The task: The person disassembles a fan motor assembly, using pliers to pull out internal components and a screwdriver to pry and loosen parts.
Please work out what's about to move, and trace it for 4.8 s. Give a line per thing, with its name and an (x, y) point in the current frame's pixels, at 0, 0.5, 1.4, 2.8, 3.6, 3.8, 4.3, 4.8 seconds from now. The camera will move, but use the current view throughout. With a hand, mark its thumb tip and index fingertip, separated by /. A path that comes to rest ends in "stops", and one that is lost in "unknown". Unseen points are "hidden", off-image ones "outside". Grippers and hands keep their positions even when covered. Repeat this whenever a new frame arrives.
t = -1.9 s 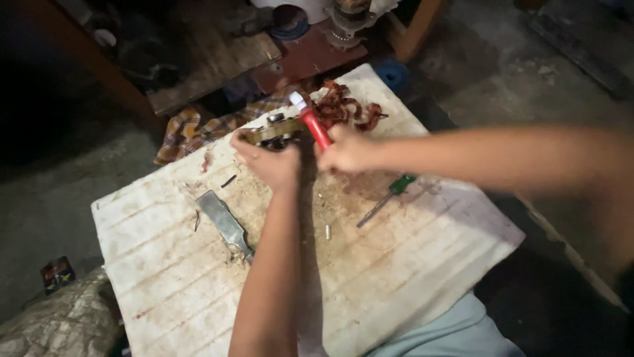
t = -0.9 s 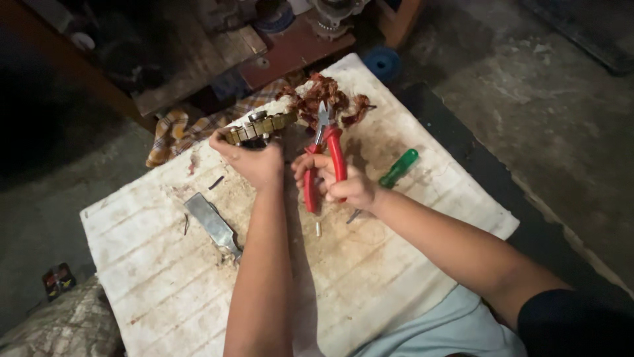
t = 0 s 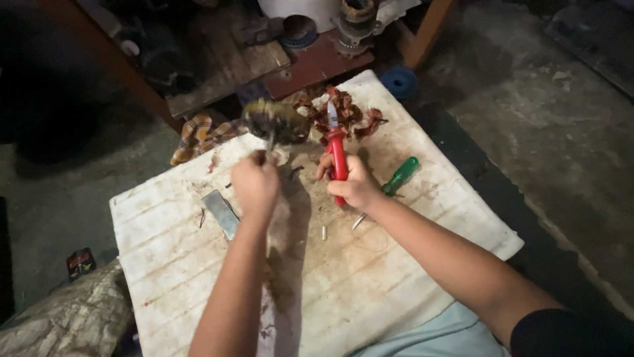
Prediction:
round slotted fan motor stator: (274, 122) (275, 160) (266, 157) stops
green-handled screwdriver: (392, 184) (392, 184) (392, 184) (392, 184) (392, 184) (392, 184) (409, 171) (311, 110)
left hand: (273, 156)/(269, 156) (277, 144)/(246, 129) (272, 156)/(243, 135) (261, 153)/(239, 138) (267, 154)/(242, 141) stops
right hand: (331, 186)/(326, 173) (326, 183)/(326, 168) (292, 143)/(295, 141) (293, 160)/(288, 131) (299, 155)/(290, 138) (353, 142)/(334, 124) (436, 164)/(429, 146) (323, 104)/(324, 81)

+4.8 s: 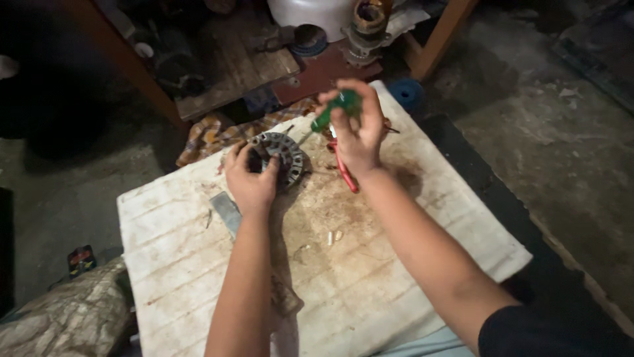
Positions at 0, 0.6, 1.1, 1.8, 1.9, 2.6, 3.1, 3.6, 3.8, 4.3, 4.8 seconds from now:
green-handled screwdriver: (325, 118) (319, 136) (316, 141) (312, 145) (309, 149) (310, 141) (288, 173) (337, 133) (321, 141) (328, 128) (308, 146)
left hand: (275, 158)/(252, 145) (272, 155)/(252, 145) (272, 155)/(251, 145) (272, 155)/(251, 143) (272, 155)/(251, 143) (273, 151)/(241, 134) (273, 154)/(245, 132) (277, 152)/(235, 141) stops
right hand: (334, 110)/(336, 87) (312, 147)/(327, 117) (307, 155)/(326, 124) (303, 161)/(322, 129) (299, 163)/(319, 132) (294, 156)/(312, 132) (291, 189)/(291, 160) (347, 107)/(347, 109) (320, 136)/(324, 134) (313, 139)/(325, 124) (289, 165)/(301, 151)

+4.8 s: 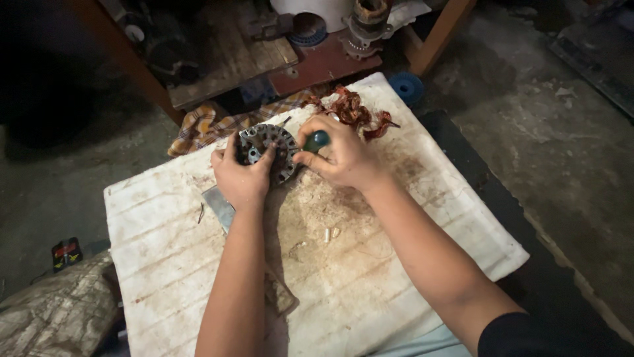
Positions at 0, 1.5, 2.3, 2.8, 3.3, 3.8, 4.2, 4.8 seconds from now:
green-handled screwdriver: (313, 143) (311, 146) (327, 124) (317, 135) (319, 135) (315, 146) (318, 142) (310, 150)
left hand: (273, 149)/(235, 133) (278, 151)/(227, 155) (273, 149)/(222, 153) stops
right hand: (291, 161)/(303, 147) (290, 157)/(296, 115) (303, 137)/(326, 84) (296, 141)/(312, 97) (300, 145)/(316, 92) (294, 157)/(292, 119) (298, 152)/(300, 104) (292, 159)/(286, 122)

